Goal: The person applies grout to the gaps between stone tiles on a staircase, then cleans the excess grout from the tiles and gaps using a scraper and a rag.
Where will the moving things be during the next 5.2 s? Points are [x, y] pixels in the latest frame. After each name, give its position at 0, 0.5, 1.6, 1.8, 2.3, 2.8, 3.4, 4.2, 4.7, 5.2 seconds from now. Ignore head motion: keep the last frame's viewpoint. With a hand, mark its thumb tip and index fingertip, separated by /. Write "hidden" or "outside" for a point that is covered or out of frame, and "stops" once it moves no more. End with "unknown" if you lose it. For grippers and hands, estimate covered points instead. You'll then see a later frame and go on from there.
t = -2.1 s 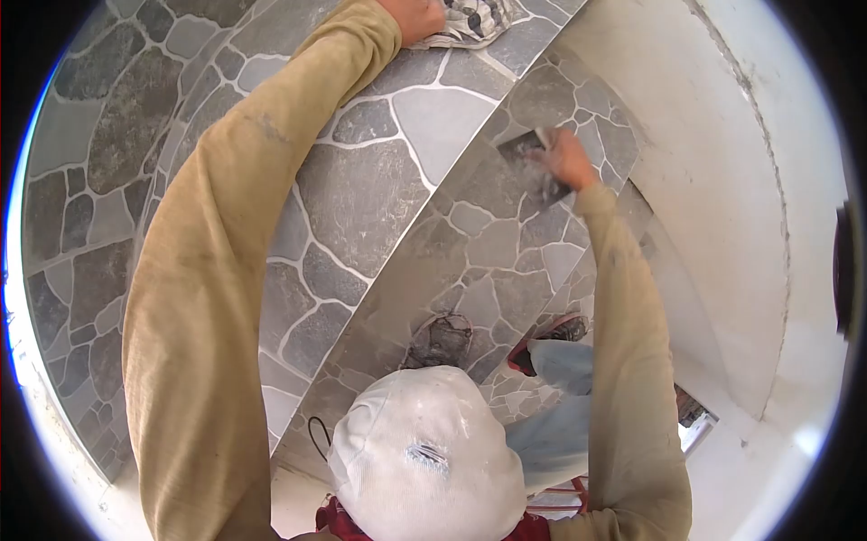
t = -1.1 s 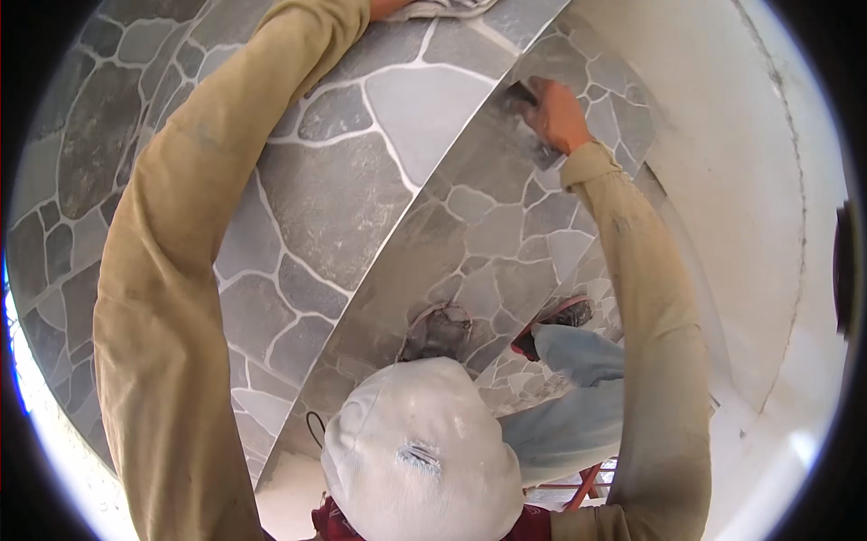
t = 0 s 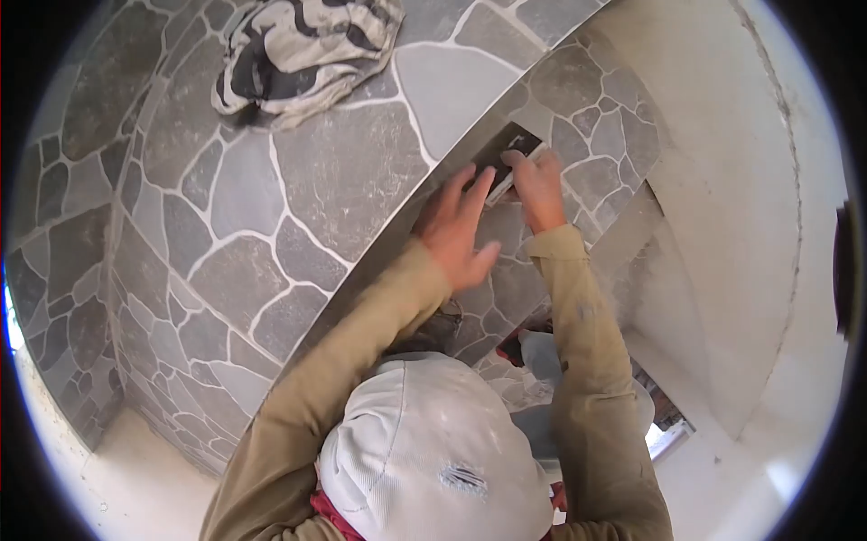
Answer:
flat metal scraper: [504, 157] [494, 143] [496, 131] [494, 170] [494, 154] [493, 154] [498, 135] [567, 70] [540, 101] [563, 104]
left hand: [489, 241]/[484, 173] [465, 180]/[479, 145] [472, 175]/[493, 140] [470, 212]/[485, 176] [482, 185]/[492, 149] [477, 190]/[491, 160] [476, 169]/[494, 129] [458, 327]/[486, 309] outside/[397, 477] outside/[356, 493]
right hand: [508, 152]/[507, 148] [506, 129]/[495, 139] [509, 124]/[502, 134] [524, 158]/[522, 120] [503, 157]/[489, 136] [503, 161]/[490, 144] [505, 138]/[496, 119] [590, 72]/[587, 72] [555, 128]/[549, 107] [559, 100]/[559, 109]

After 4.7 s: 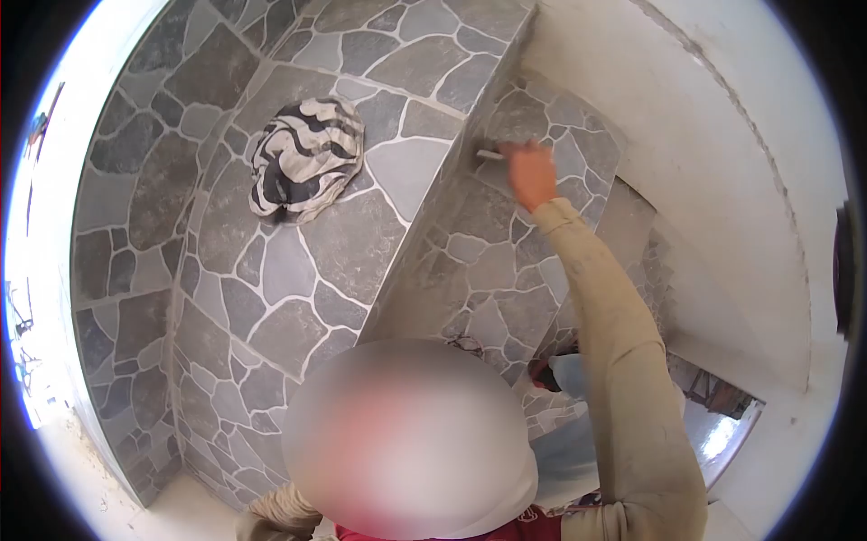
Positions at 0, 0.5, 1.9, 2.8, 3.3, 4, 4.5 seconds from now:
flat metal scraper: [490, 153] [516, 147] [488, 163] [577, 304] [585, 321] [591, 317] hidden
black and white striped rag: [305, 160] [305, 160] [305, 160] [407, 130] [523, 112] [518, 125] [449, 255]
left hand: [373, 509]/[404, 426] [343, 516]/[375, 441] [366, 521]/[392, 447] [395, 125]/[400, 87] [512, 119]/[520, 107] [517, 147]/[530, 130] [444, 272]/[445, 247]
right hand: [508, 170]/[499, 155] [510, 145]/[515, 152] [500, 184]/[499, 180] [593, 325]/[600, 322] [599, 336]/[604, 333] [607, 328]/[615, 326] [605, 345]/[603, 334]

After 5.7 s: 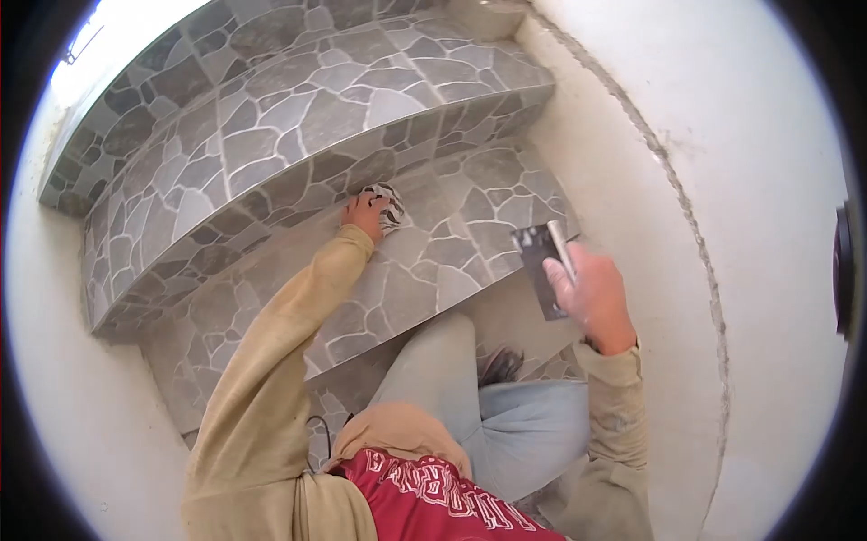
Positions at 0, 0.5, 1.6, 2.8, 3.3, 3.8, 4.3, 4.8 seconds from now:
flat metal scraper: [545, 266] [556, 303] [568, 281] [571, 249] [600, 291] [611, 275] [630, 289] [548, 272]
black and white striped rag: [381, 208] [520, 153] [334, 281] [338, 272] [397, 312] [423, 210] [516, 262] [425, 242]
left hand: [379, 223]/[388, 200] [518, 171]/[528, 152] [330, 299]/[335, 283] [340, 269]/[336, 255] [377, 323]/[397, 318] [406, 225]/[415, 205] [507, 265]/[508, 251] [416, 245]/[424, 235]
right hand: [549, 264]/[568, 269] [562, 307]/[577, 303] [577, 272]/[584, 275] [583, 242]/[582, 243] [612, 285]/[610, 286] [625, 272]/[621, 275] [643, 283]/[636, 286] [554, 273]/[554, 265]

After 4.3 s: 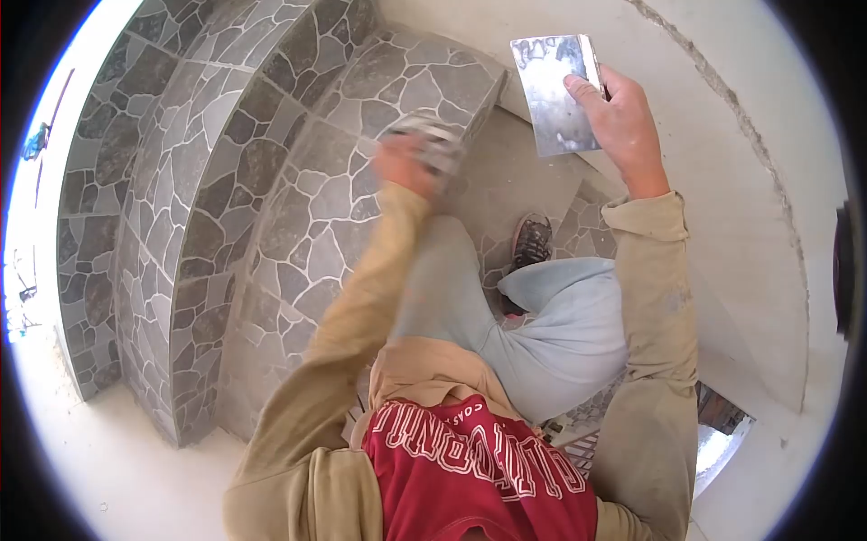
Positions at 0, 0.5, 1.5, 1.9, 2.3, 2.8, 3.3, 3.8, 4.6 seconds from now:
flat metal scraper: [558, 95] [467, 133] [435, 145] [455, 125] [417, 136] [410, 144] [409, 181] [401, 184] [402, 213]
black and white striped rag: [425, 146] [344, 185] [307, 199] stops
left hand: [426, 153]/[417, 140] [342, 193]/[342, 179] [301, 196]/[298, 193] stops
right hand: [567, 77]/[568, 86] [471, 131]/[471, 122] [441, 141]/[444, 122] [448, 130]/[455, 117] [420, 143]/[414, 126] [412, 154]/[412, 135] [431, 193]/[422, 179] [424, 203]/[423, 192] [427, 215]/[419, 197]

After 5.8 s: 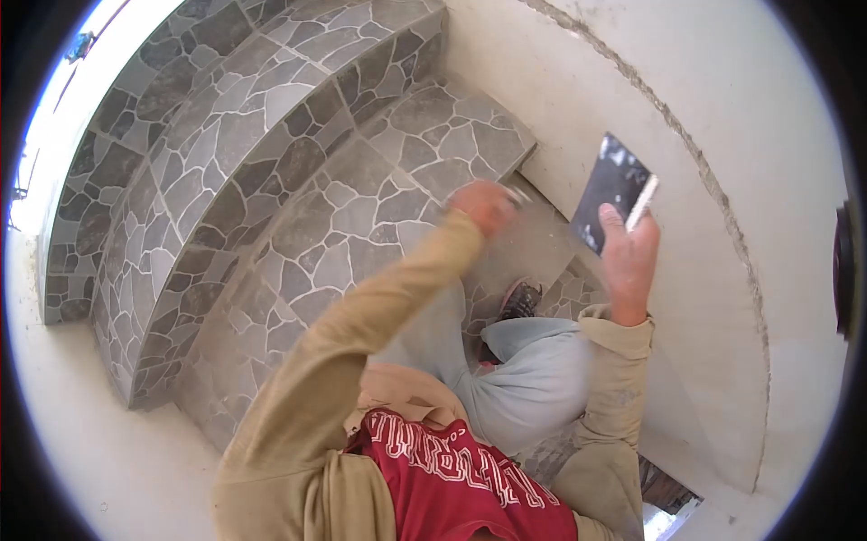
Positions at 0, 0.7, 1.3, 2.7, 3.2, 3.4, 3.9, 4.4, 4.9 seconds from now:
flat metal scraper: [612, 193] [653, 214] [617, 208] [367, 133] [431, 147] [401, 127] [417, 167] [367, 150] [378, 183]
black and white striped rag: [501, 202] [462, 122] [436, 152] [277, 244] [257, 498] [247, 534] [235, 425] [230, 375] [231, 376]
left hand: [499, 212]/[497, 201] [476, 123]/[464, 107] [474, 168]/[476, 157] [279, 254]/[273, 240] [234, 495]/[232, 500] [229, 540]/outside [202, 431]/[202, 425] [207, 374]/[204, 376] [201, 383]/[185, 382]
right hand: [608, 205]/[607, 199] [648, 224]/[646, 215] [614, 219]/[615, 209] [376, 138]/[376, 127] [452, 135]/[433, 130] [420, 134]/[405, 130] [425, 158]/[404, 155] [392, 155]/[379, 152] [379, 165]/[375, 165]

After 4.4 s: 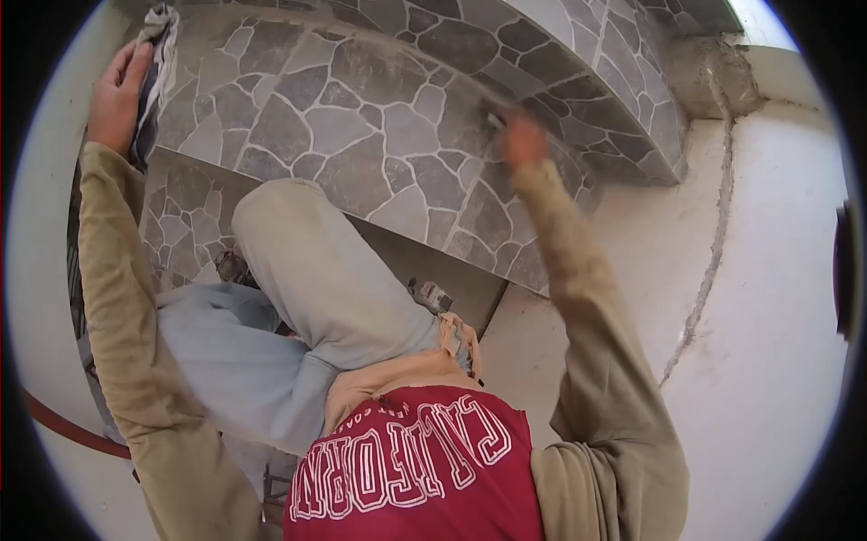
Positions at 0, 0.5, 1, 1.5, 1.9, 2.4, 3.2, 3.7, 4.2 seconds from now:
flat metal scraper: [496, 122] [460, 147] [469, 106] [473, 98] [469, 94] [482, 86] [586, 107] stops
black and white striped rag: [154, 78] [130, 96] [191, 100] [386, 162] [417, 157] [294, 27] outside stops
left hand: [142, 52]/[144, 47] [101, 69]/[103, 43] [189, 70]/[191, 46] [390, 165]/[404, 146] [422, 157]/[438, 142] [306, 11]/outside outside outside outside
right hand: [498, 152]/[497, 135] [483, 142]/[481, 137] [481, 119]/[478, 108] [483, 109]/[481, 95] [483, 106]/[485, 98] [487, 96]/[485, 93] [578, 111]/[582, 109] [579, 108]/[583, 104] [573, 98]/[577, 95]

